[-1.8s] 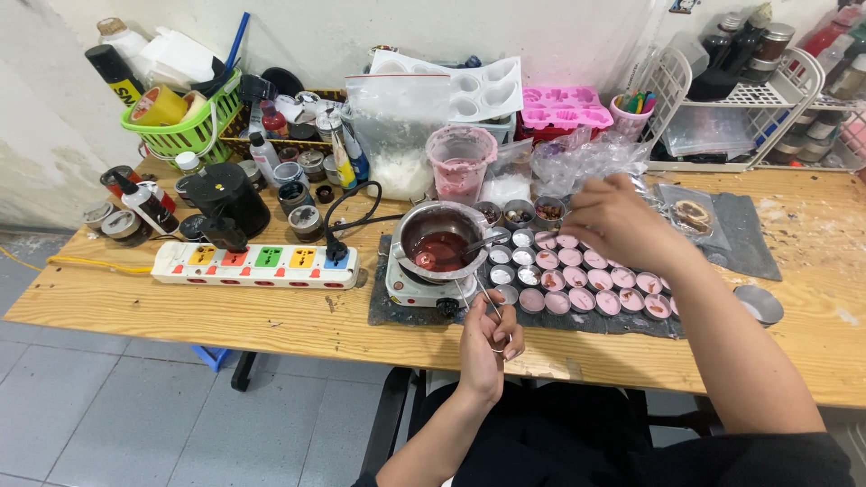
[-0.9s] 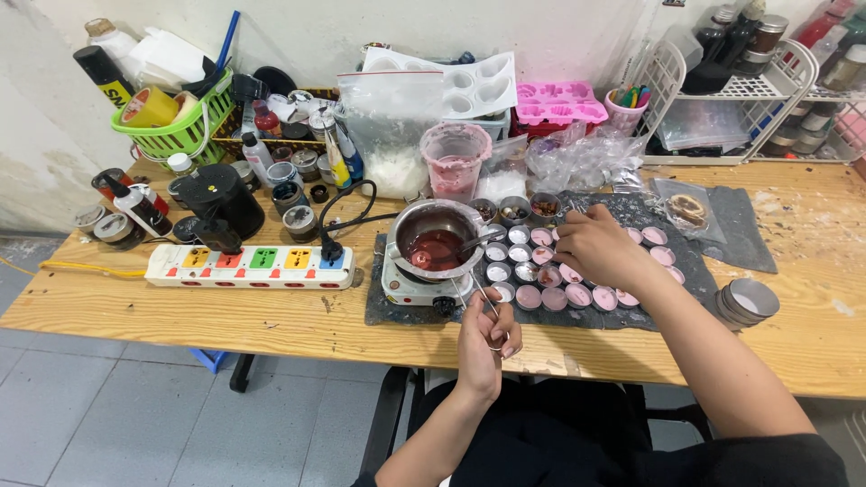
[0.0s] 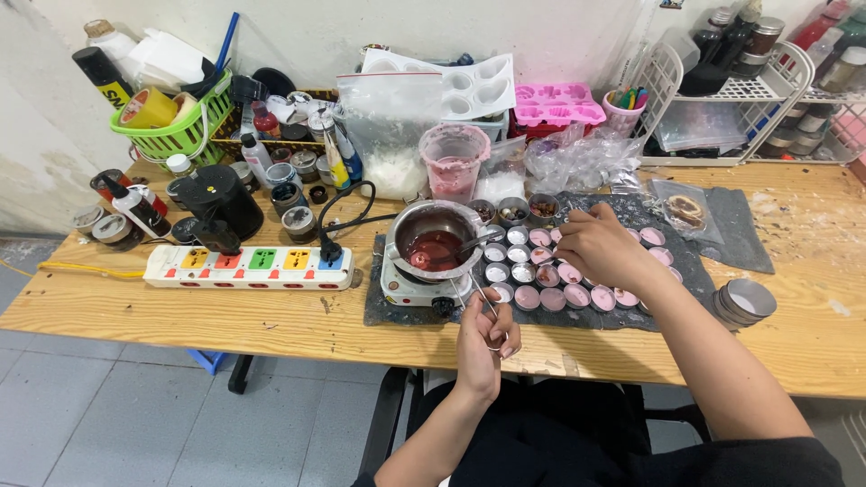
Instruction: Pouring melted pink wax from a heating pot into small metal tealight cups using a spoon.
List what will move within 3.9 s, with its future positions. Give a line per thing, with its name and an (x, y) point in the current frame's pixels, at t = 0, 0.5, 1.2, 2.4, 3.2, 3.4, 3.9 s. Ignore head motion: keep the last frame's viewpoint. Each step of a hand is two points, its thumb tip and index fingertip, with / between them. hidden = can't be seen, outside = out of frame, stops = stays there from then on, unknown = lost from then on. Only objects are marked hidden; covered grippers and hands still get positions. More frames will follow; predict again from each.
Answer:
metal tweezers: (549, 260) (589, 241) (588, 208) (587, 259) (480, 253) (555, 257) (546, 267)
pink wax disc: hidden hidden hidden (545, 279) (441, 255) stops
right hand: (560, 257)/(564, 257) (595, 245)/(598, 240) (586, 202)/(594, 202) (584, 254)/(584, 244) (482, 259)/(494, 251) (532, 266)/(537, 259) (545, 272)/(556, 274)

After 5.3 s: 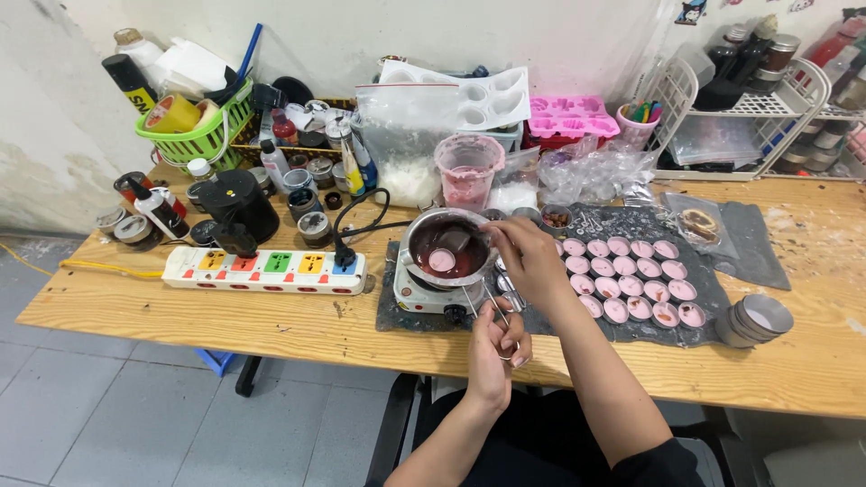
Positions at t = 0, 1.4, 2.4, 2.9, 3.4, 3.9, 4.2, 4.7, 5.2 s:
steel melting pot with wire handle: (449, 248) (448, 246) (446, 247) (447, 247) (449, 247) (460, 244) stops
metal spoon: (474, 234) (468, 243) (476, 236) (475, 246) (469, 248) (490, 250) stops
left hand: (482, 305)/(510, 312) (480, 306)/(513, 311) (480, 306)/(512, 314) (483, 306)/(511, 312) (481, 308)/(513, 314) (479, 297)/(498, 310) (478, 299)/(496, 307) stops
right hand: (495, 232)/(485, 226) (487, 262)/(483, 249) (496, 266)/(489, 250) (496, 265)/(491, 253) (491, 273)/(486, 260) (506, 279)/(501, 265) (508, 274)/(505, 262) (501, 276)/(498, 262) (509, 268)/(502, 255)

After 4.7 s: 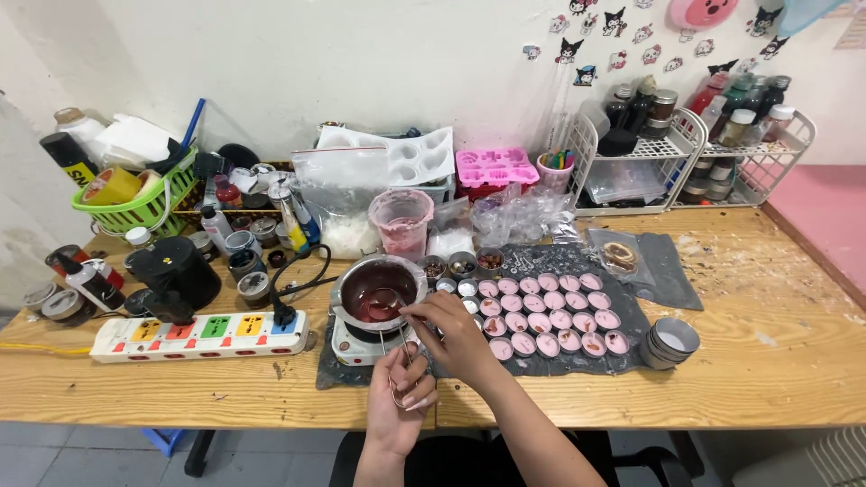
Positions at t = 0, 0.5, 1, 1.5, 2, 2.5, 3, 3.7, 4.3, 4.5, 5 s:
metal spoon: (399, 304) (399, 305) (402, 293) (395, 289) (398, 284) (390, 292) (384, 304) (376, 308) (387, 293) (383, 293) (378, 298)
left hand: (395, 351)/(410, 353) (392, 352)/(409, 354) (395, 354)/(413, 356) (399, 355)/(418, 357) (396, 356)/(414, 359) (401, 358)/(418, 365) (401, 359)/(417, 365) (410, 358)/(430, 363) stops
right hand: (411, 327)/(406, 314) (417, 319)/(408, 308) (430, 313)/(418, 298) (418, 315)/(409, 302) (422, 304)/(411, 291) (410, 310)/(399, 297) (406, 321)/(397, 309) (401, 317)/(390, 309) (411, 307)/(402, 299) (407, 313)/(395, 302) (399, 319)/(389, 309)

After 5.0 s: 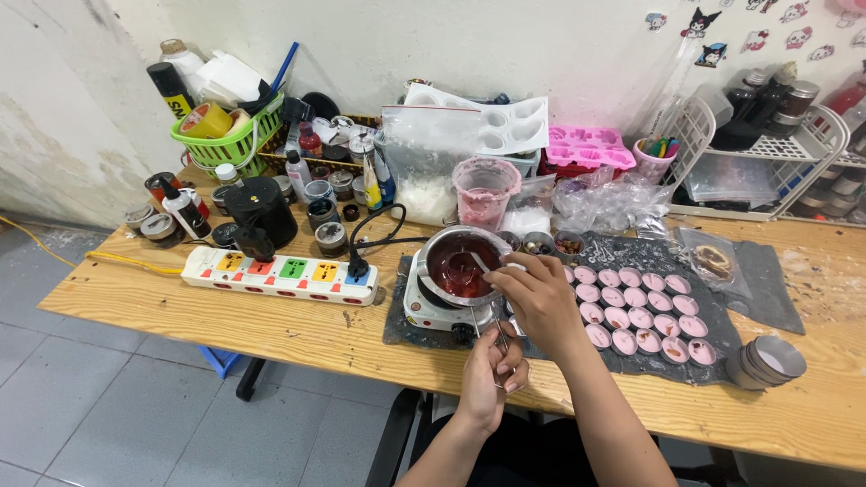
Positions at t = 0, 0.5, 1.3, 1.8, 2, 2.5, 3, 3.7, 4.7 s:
metal spoon: (479, 262) (478, 266) (493, 278) (498, 272) (496, 268) (490, 256) (494, 271) (500, 288) (503, 294)
right hand: (497, 287)/(490, 275) (501, 285)/(492, 275) (510, 271)/(503, 274) (511, 270)/(508, 265) (510, 255)/(504, 262) (524, 237)/(510, 243) (535, 254)/(520, 258) (540, 299)/(527, 296) (537, 317)/(529, 314)

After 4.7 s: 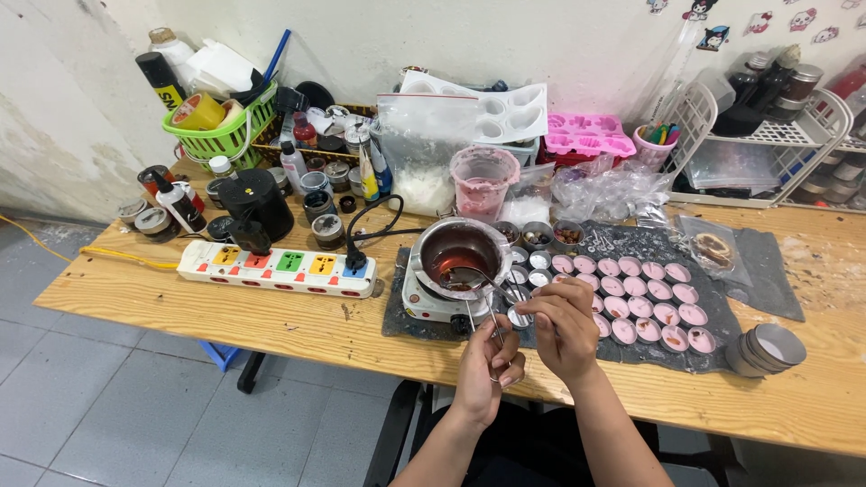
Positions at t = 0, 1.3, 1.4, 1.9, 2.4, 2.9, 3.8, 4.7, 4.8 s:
metal spoon: (497, 287) (500, 279) (500, 277) (513, 261) (597, 217) (589, 230) (497, 263) (505, 253) (505, 253)
metal tweezers: hidden hidden hidden hidden (521, 292) (521, 292) (521, 292) (489, 291) (485, 291)
right hand: (531, 309)/(524, 306) (543, 279)/(529, 280) (549, 269)/(530, 274) (561, 254)/(544, 256) (651, 236)/(629, 229) (601, 246)/(597, 234) (522, 252)/(514, 235) (576, 274)/(575, 253) (547, 292)/(542, 278)

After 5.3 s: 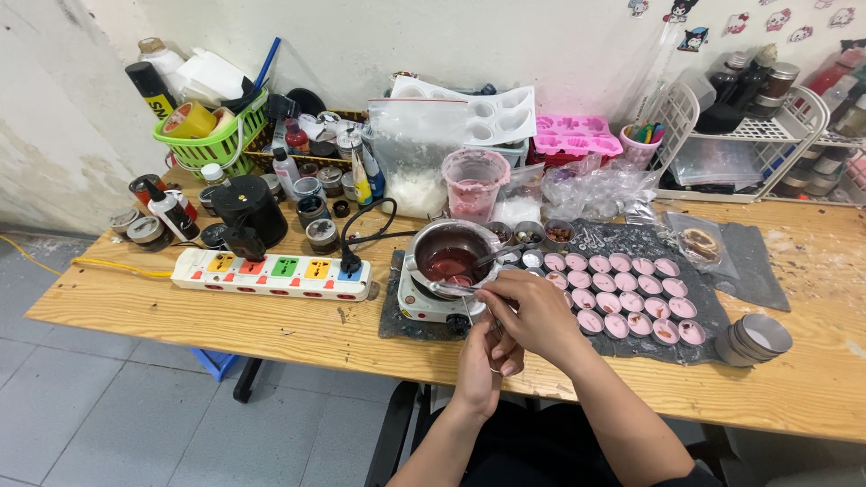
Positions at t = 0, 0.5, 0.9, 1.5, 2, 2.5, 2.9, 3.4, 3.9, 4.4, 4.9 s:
metal tweezers: (461, 287) (616, 231) (614, 231) (592, 191) (478, 258) (463, 265) (461, 271) (462, 262) stops
right hand: (482, 295)/(486, 292) (630, 236)/(622, 236) (615, 228)/(620, 232) (598, 196)/(608, 191) (499, 272)/(502, 258) (476, 268)/(485, 266) (478, 275)/(491, 267) (474, 262)/(484, 263) (472, 254)/(487, 245) (471, 261)/(487, 258) (473, 269)/(489, 264)

